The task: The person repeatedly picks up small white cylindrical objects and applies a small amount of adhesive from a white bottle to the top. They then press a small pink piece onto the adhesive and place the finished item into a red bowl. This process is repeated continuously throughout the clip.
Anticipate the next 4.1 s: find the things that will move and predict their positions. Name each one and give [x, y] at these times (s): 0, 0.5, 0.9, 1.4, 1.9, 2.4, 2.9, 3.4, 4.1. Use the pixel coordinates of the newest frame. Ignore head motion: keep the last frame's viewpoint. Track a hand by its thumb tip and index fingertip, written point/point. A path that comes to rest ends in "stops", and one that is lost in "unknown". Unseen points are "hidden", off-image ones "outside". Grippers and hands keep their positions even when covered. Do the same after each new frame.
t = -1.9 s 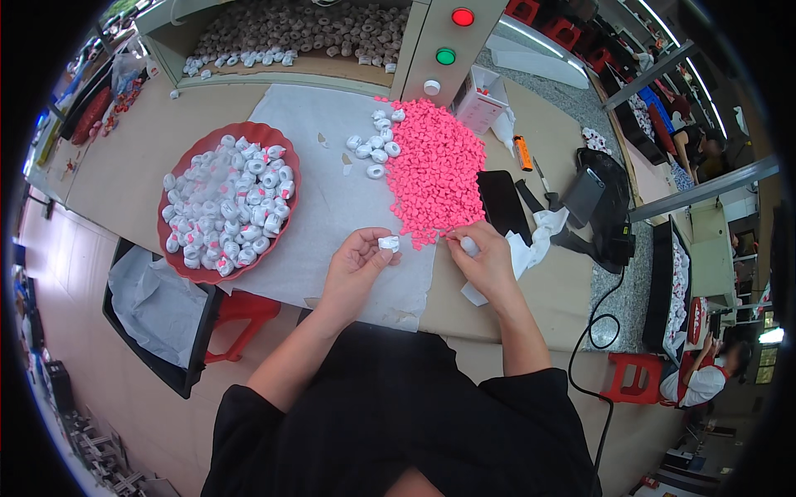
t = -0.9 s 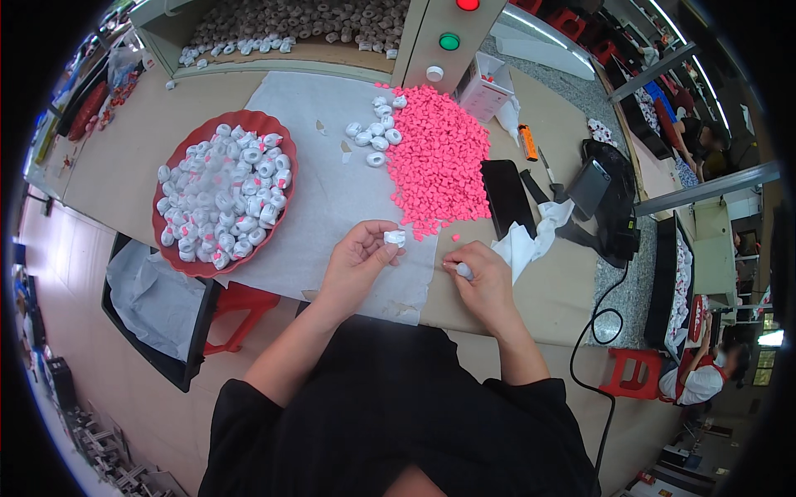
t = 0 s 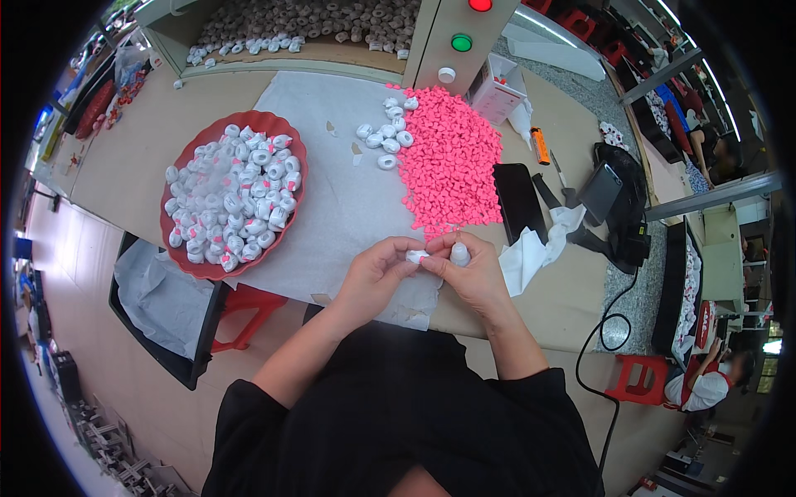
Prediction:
white glue bottle: [460, 253] [455, 262] [447, 275] [458, 255] [456, 262] [452, 270] [454, 269] [461, 245] [484, 250]
small white ring-shaped piece: [387, 162] [387, 162] [387, 162] [387, 162] [387, 162] [387, 162] [387, 162] [383, 157] [402, 242]
left hand: [413, 264]/[422, 249] [412, 257]/[418, 241] [409, 258]/[417, 245] [407, 246]/[417, 239] [411, 254]/[416, 240] [411, 256]/[416, 240] [407, 254]/[409, 234] [387, 168]/[378, 156] [406, 253]/[409, 233]
right hand: [425, 260]/[429, 249] [424, 257]/[423, 249] [422, 265]/[421, 255] [429, 249]/[422, 246] [427, 255]/[422, 248] [423, 262]/[421, 250] [429, 259]/[428, 245] [455, 247]/[454, 228] [484, 251]/[487, 237]

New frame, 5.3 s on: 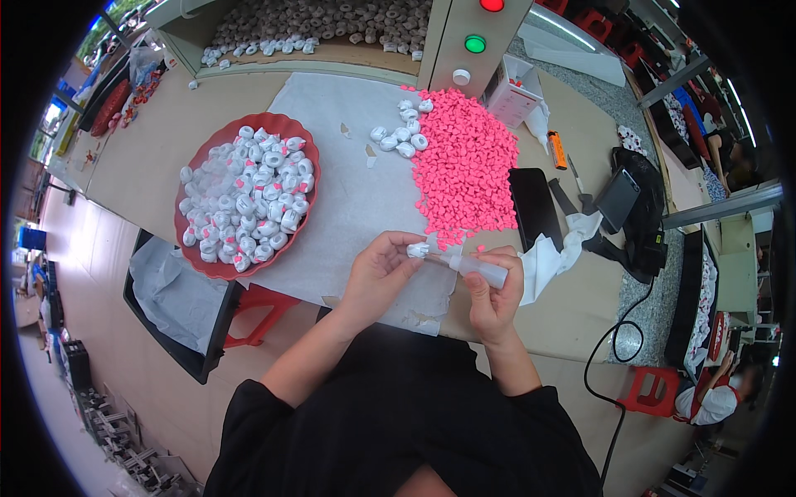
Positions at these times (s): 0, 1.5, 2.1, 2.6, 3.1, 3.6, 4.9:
white glue bottle: [480, 270] [481, 272] [481, 272] [483, 271] [482, 272] [532, 259] [486, 264]
small white ring-shaped piece: hidden [417, 249] [417, 249] [417, 250] [417, 249] [453, 314] [436, 258]
right hand: [467, 273]/[483, 258] [466, 275]/[485, 260] [466, 275]/[484, 260] [470, 273]/[488, 260] [471, 274]/[487, 260] [515, 266]/[532, 243] [453, 271]/[458, 258]

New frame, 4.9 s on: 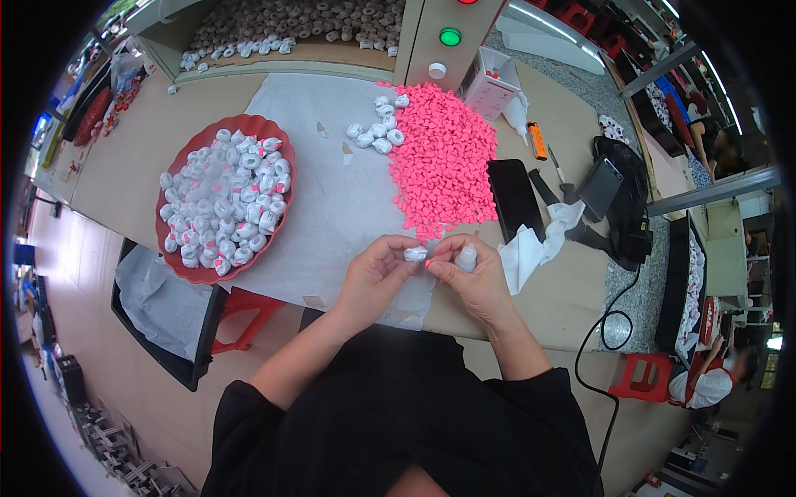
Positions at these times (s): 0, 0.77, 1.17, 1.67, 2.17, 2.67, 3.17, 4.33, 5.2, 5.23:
white glue bottle: [466, 257] [460, 260] [458, 265] [449, 278] [447, 280] [448, 280] [462, 261] [452, 281] [470, 270] [470, 271]
left hand: [415, 265]/[419, 244] [414, 275]/[422, 254] [413, 262]/[419, 243] [408, 263]/[419, 248] [410, 264]/[421, 247] [412, 264]/[422, 248] [412, 254]/[422, 247] [414, 268]/[420, 252] [399, 110]/[395, 104] [395, 109]/[392, 105]

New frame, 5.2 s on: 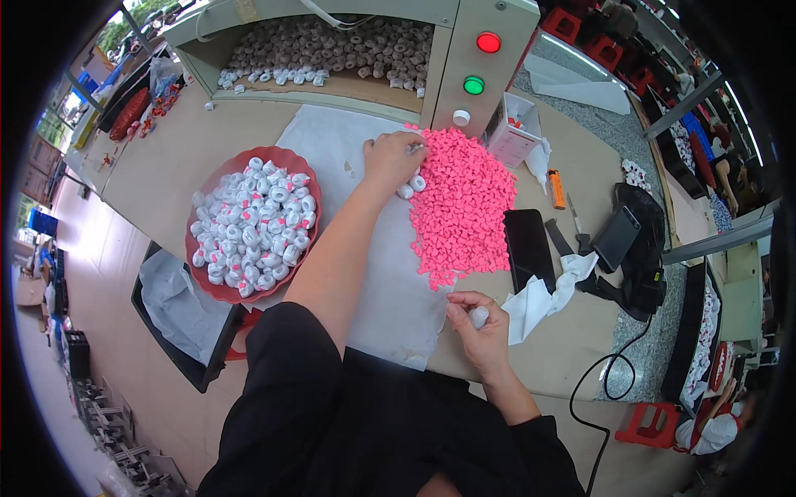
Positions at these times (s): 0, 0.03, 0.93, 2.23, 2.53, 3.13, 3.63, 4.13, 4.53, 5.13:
white glue bottle: [478, 317] [478, 318] [473, 310] [498, 301] [488, 313] [480, 321] stops
bunch of small white ring-shaped pieces: [408, 174] [409, 175] [409, 230] [405, 243] stops
left hand: [426, 152]/[422, 146] [422, 152]/[420, 146] [415, 232]/[417, 217] [424, 311]/[419, 292] [425, 314]/[424, 290] [423, 313]/[419, 291] stops
right hand: [450, 309]/[450, 301] [450, 310]/[449, 302] [445, 308]/[446, 294] [508, 300]/[504, 286] [487, 315]/[492, 299] [473, 326]/[485, 310] [468, 327]/[481, 311] stops

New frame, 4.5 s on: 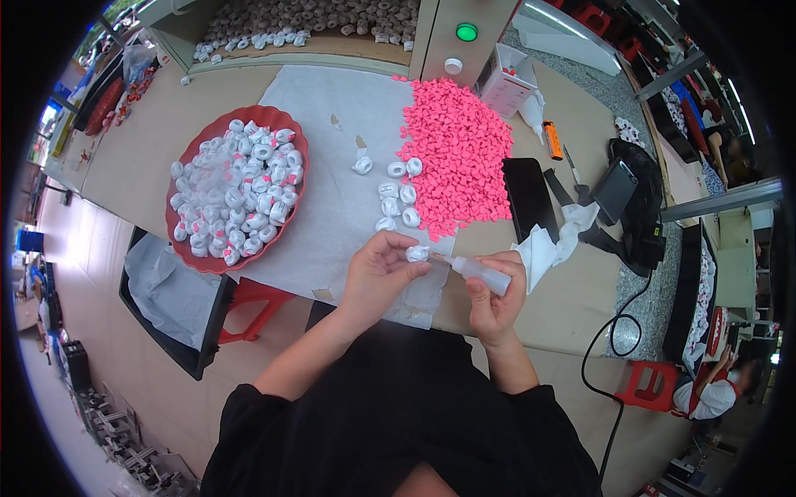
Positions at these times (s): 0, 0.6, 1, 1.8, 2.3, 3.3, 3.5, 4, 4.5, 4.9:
white glue bottle: [481, 273] [482, 275] [494, 266] [516, 250] [480, 234] [468, 260] [467, 261] [461, 272] [459, 279] [471, 260]
tiny pink piece: hidden hidden hidden hidden [458, 230] [431, 265] [429, 265] [426, 263] [427, 264] [434, 248]
left hand: [423, 267]/[416, 245] [424, 267]/[416, 244] [423, 267]/[416, 245] [425, 280]/[421, 260] [426, 270]/[422, 247] [423, 268]/[432, 250] [421, 270]/[430, 253] [419, 264]/[427, 247] [421, 266]/[429, 250] [422, 251]/[431, 246]

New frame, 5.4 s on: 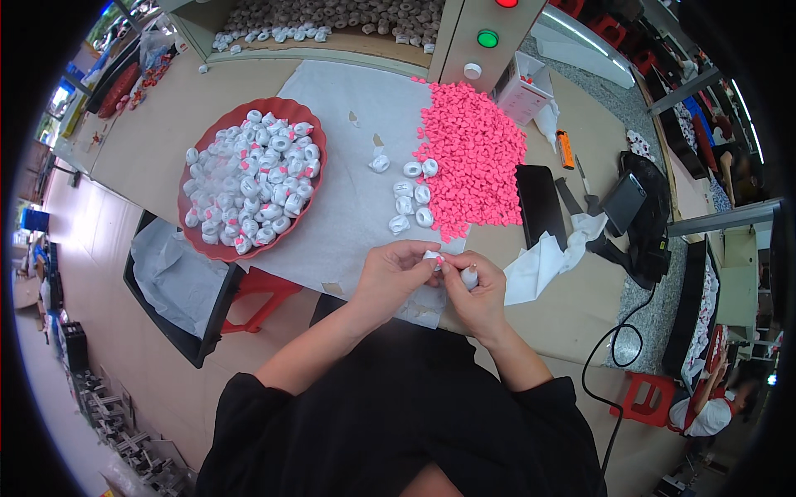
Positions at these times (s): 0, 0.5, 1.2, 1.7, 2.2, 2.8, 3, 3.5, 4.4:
white glue bottle: [469, 277] [468, 259] [501, 258] [487, 265] [483, 266] [483, 267] [485, 266] [484, 268] [516, 251]
small white ring-shaped piece: [399, 224] [399, 224] [420, 246] [420, 246] [420, 247] [420, 247] [419, 247] [418, 246] [450, 279]
left hand: [433, 263]/[441, 247] [372, 220]/[376, 197] [421, 260]/[422, 235] [422, 259]/[422, 238] [421, 260]/[421, 240] [423, 260]/[420, 240] [421, 258]/[418, 239] [420, 258]/[418, 238] [449, 292]/[454, 272]
right hand: [445, 267]/[443, 261] [472, 249]/[470, 236] [506, 260]/[507, 244] [480, 270]/[489, 254] [475, 270]/[485, 255] [473, 271]/[488, 254] [474, 268]/[490, 253] [474, 270]/[488, 256] [502, 258]/[517, 235]

